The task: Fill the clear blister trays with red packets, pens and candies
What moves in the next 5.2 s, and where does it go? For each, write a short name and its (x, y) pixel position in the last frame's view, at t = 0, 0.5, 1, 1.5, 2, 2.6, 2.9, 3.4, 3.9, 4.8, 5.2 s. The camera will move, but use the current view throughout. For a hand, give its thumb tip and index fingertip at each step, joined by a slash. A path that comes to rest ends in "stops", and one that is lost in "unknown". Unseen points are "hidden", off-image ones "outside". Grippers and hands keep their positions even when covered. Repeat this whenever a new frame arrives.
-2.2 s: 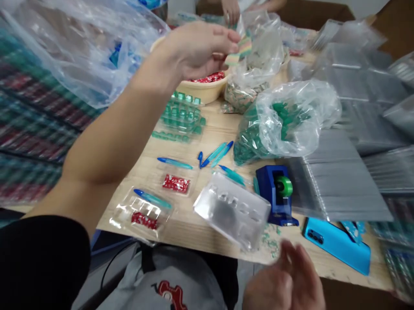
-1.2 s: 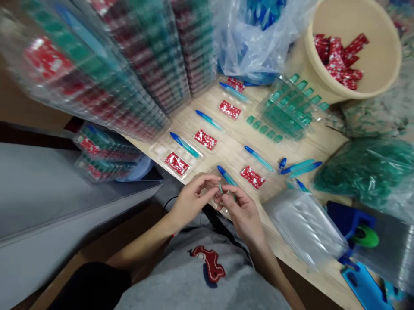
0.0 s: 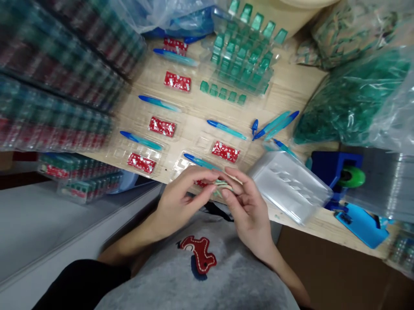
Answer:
small stack of beige-green candies: (221, 185) (239, 201) (249, 197) (256, 218) (264, 222) (230, 205) (224, 205) (223, 200) (214, 198) hidden hidden
left hand: (212, 185)/(218, 178) (221, 193)/(227, 192) (219, 188)/(221, 178) (225, 202)/(238, 199) (227, 206)/(234, 205) (216, 198)/(221, 195) (214, 199)/(221, 196) (210, 193)/(217, 194) (207, 196)/(213, 192) (202, 145)/(203, 143) (201, 145)/(196, 146)
right hand: (222, 188)/(225, 171) (234, 190)/(232, 186) (240, 196)/(249, 174) (236, 210)/(267, 176) (242, 215)/(284, 201) (229, 206)/(232, 189) (228, 199)/(226, 193) (226, 198)/(224, 193) (217, 198)/(212, 195) (223, 196)/(220, 182) outside

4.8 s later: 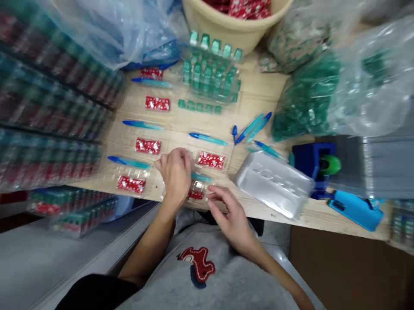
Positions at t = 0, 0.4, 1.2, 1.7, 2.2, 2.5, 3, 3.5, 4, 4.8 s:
clear bag of beige-green candies: (299, 39) (299, 39) (299, 39) (299, 39) outside (398, 11) (306, 69) (290, 83) (285, 92) (287, 83)
clear bag of green plastic pieces: (336, 93) (336, 93) (347, 95) (350, 97) (352, 91) (352, 92) (361, 91) stops
left hand: (186, 156)/(187, 155) (186, 156)/(182, 158) (305, 133)/(308, 118) (333, 90)/(357, 60) outside/(333, 29) (353, 63)/(328, 96) (309, 124)/(304, 110) (278, 81)/(265, 81) unknown
right hand: (210, 202)/(205, 188) outside (407, 119)/outside outside outside outside (342, 82)/(334, 61) (308, 93)/(303, 100) (332, 82)/(316, 93) (346, 48)/(342, 38)

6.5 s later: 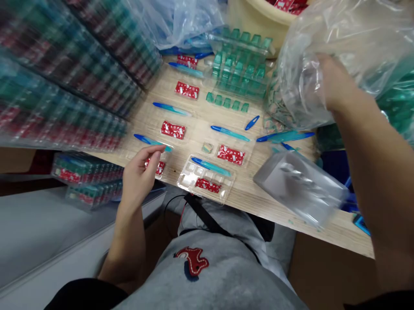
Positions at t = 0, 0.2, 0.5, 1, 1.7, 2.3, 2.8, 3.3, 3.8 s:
small stack of beige-green candies: hidden hidden hidden (270, 151) (224, 173) (222, 175) (219, 178) (221, 171) (221, 171)
left hand: (159, 153)/(166, 149) (161, 157)/(168, 152) (165, 160)/(170, 156) (205, 169)/(213, 161) (218, 178)/(225, 169) (216, 181)/(221, 175) (214, 181)/(212, 172) (215, 179)/(219, 164) (214, 175)/(221, 159)

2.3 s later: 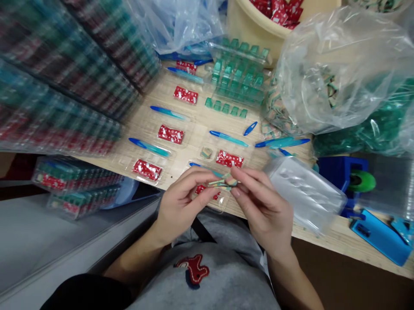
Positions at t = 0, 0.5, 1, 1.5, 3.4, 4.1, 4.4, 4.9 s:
small stack of beige-green candies: (224, 182) (221, 185) (223, 178) (223, 177) (189, 176) (196, 176) (200, 176) (226, 189)
left hand: (218, 188)/(223, 182) (215, 188)/(214, 179) (216, 185)/(221, 171) (214, 181)/(223, 165) (186, 175)/(187, 167) (190, 177)/(189, 167) (194, 176)/(193, 167) (217, 192)/(215, 186)
right hand: (231, 189)/(228, 165) (224, 199)/(230, 171) (225, 187)/(233, 169) (225, 185)/(231, 166) (322, 71)/(307, 99) (289, 91)/(296, 105) (306, 79)/(304, 94) (246, 176)/(242, 177)

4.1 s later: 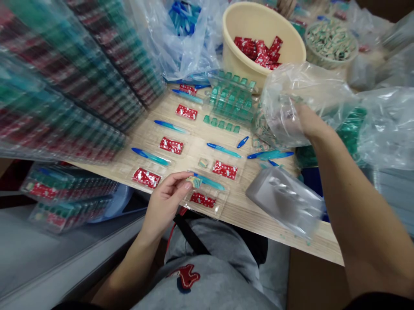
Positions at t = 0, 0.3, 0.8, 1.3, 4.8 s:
small stack of beige-green candies: (195, 182) (198, 182) (222, 190) (199, 192) (184, 194)
left hand: (190, 182)/(189, 174) (194, 182)/(192, 174) (214, 194)/(213, 187) (188, 189)/(185, 185) (185, 200)/(182, 197)
right hand: (272, 113)/(279, 124) (284, 105)/(284, 116) (239, 180)/(235, 180) (220, 200)/(211, 191) unknown

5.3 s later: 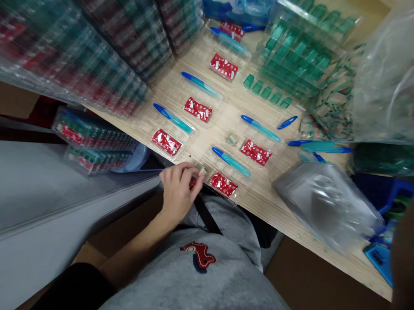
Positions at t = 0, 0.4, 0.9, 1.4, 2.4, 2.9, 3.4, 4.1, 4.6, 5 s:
small stack of beige-green candies: hidden hidden (326, 164) (261, 166) (239, 162) (240, 165) (236, 162) (285, 184) (278, 185) (272, 185)
left hand: (202, 174)/(199, 173) (201, 175)/(203, 172) (259, 170)/(276, 155) (248, 168)/(257, 167) (232, 164)/(231, 160) (235, 167)/(234, 164) (230, 166)/(227, 162) (269, 185)/(280, 184) (265, 183)/(270, 183) (271, 185)/(260, 178)

